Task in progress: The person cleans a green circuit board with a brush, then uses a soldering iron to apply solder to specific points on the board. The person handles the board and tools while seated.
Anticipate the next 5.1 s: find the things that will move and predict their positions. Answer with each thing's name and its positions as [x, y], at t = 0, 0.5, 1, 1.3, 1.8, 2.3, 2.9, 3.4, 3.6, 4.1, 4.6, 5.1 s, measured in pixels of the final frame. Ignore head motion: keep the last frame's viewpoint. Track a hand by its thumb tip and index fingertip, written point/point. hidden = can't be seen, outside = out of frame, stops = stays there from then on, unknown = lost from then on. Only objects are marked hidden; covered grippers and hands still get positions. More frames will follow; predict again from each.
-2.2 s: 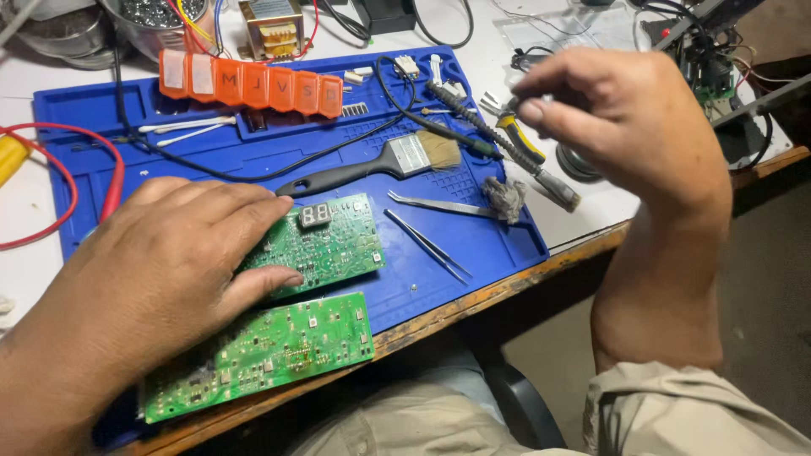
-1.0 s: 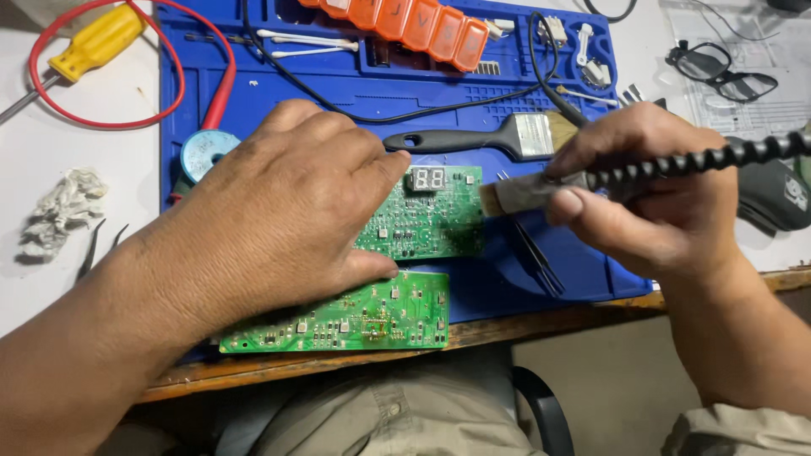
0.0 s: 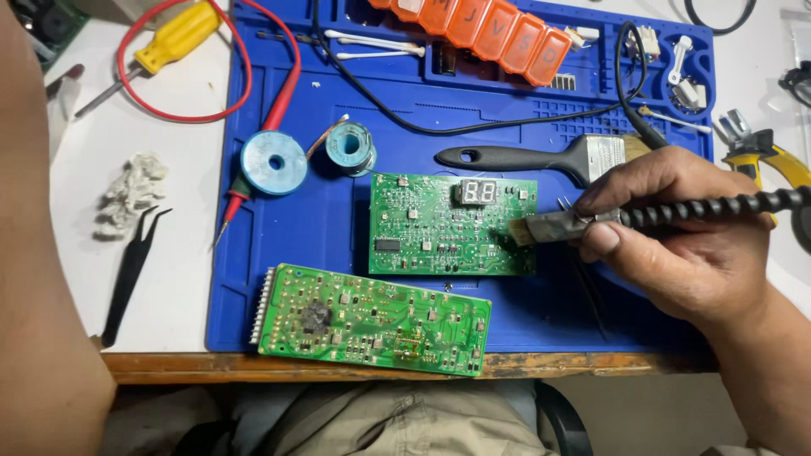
small brush with ribbed black handle: [665, 214] [651, 207] [675, 206] [660, 219] [645, 245] [615, 233] [626, 233] [645, 238] [668, 234] [654, 251] [639, 252] [637, 264]
white plastic squeeze bottle: hidden outside [295, 94] [418, 192] [416, 201] outside outside outside outside hidden hidden hidden
green circuit board with two-digit display: [452, 225] [452, 225] [452, 225] [452, 225] [452, 225] [452, 225] [452, 225] [452, 225] [452, 225] [466, 237] stops
left hand: [82, 67]/[38, 44] outside [278, 27]/[133, 57] [432, 154]/[466, 168] [417, 178]/[463, 132] outside [310, 12]/outside outside [320, 49]/outside [450, 312]/[479, 172] [455, 311]/[473, 184] [455, 309]/[475, 185]
right hand: [590, 226]/[591, 204] [585, 225]/[578, 212] [582, 220]/[582, 206] [578, 230]/[583, 216] [562, 257]/[570, 237] [570, 251]/[563, 236] [566, 252]/[563, 234] [568, 256]/[563, 242] [569, 251]/[567, 234] [557, 264]/[564, 252] [555, 261]/[558, 251] [547, 275]/[551, 265]

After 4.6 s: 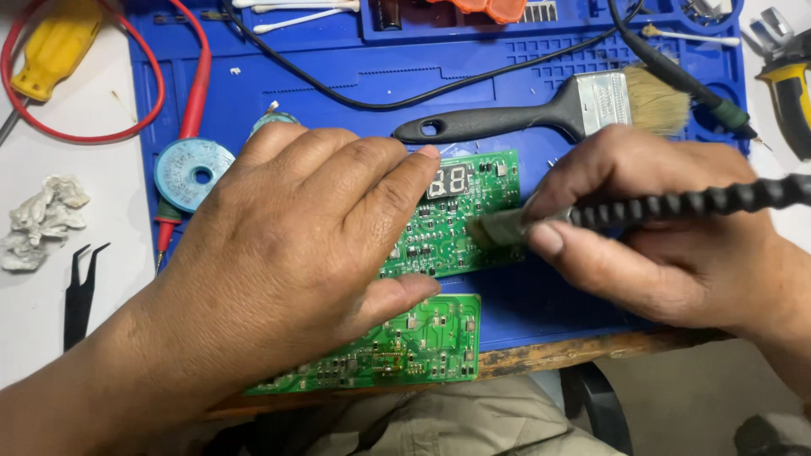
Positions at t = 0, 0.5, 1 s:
small brush with ribbed black handle: [640, 209] [641, 223] [634, 225]
right hand: [537, 235]/[541, 222] [528, 253]/[534, 239] [531, 267]/[539, 264]

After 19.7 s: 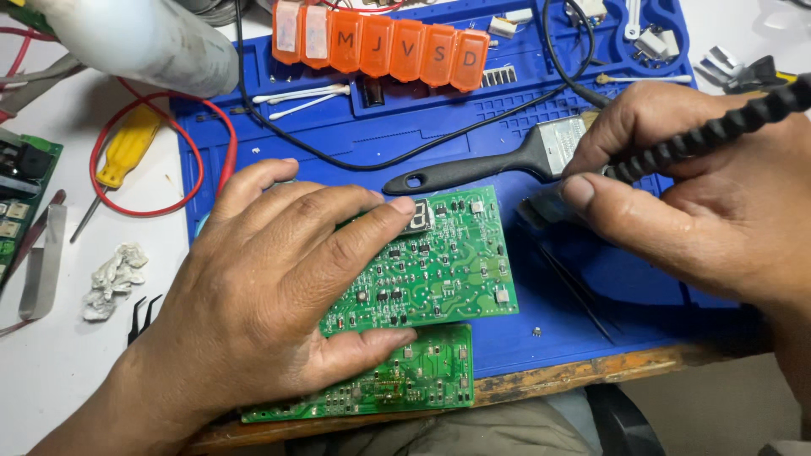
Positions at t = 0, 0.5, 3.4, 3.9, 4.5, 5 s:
small brush with ribbed black handle: [665, 153] [671, 157] hidden hidden [623, 234] [625, 202]
green circuit board with two-digit display: [412, 263] [395, 258] [405, 255] stops
left hand: [420, 328]/[402, 210] [371, 317]/[411, 223] [407, 317]/[415, 215] [405, 306]/[408, 213] [408, 304]/[420, 226] [404, 307]/[419, 224]

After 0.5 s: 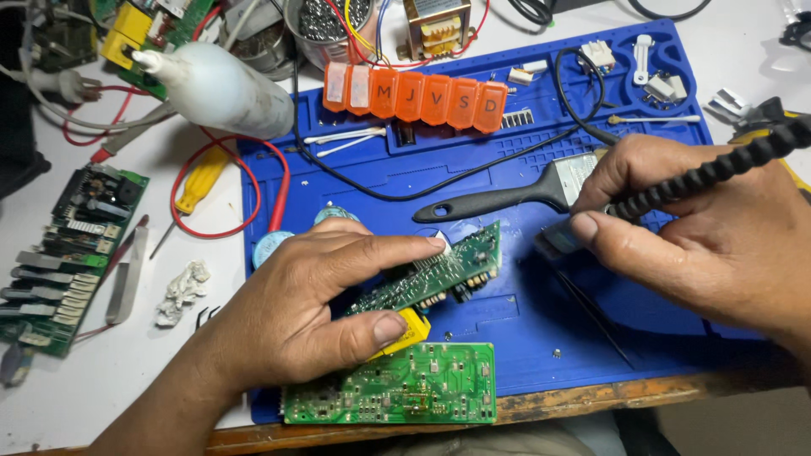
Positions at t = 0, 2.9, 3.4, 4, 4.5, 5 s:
small brush with ribbed black handle: [672, 189] hidden hidden [629, 258] [631, 229] [610, 247]
green circuit board with two-digit display: [421, 276] [430, 276] [430, 276] [432, 278] [433, 280] [434, 286]
left hand: [399, 326]/[435, 246] [431, 334]/[439, 240] [429, 323]/[433, 237] [432, 321]/[443, 249] [428, 324]/[442, 248] [433, 329]/[443, 250]

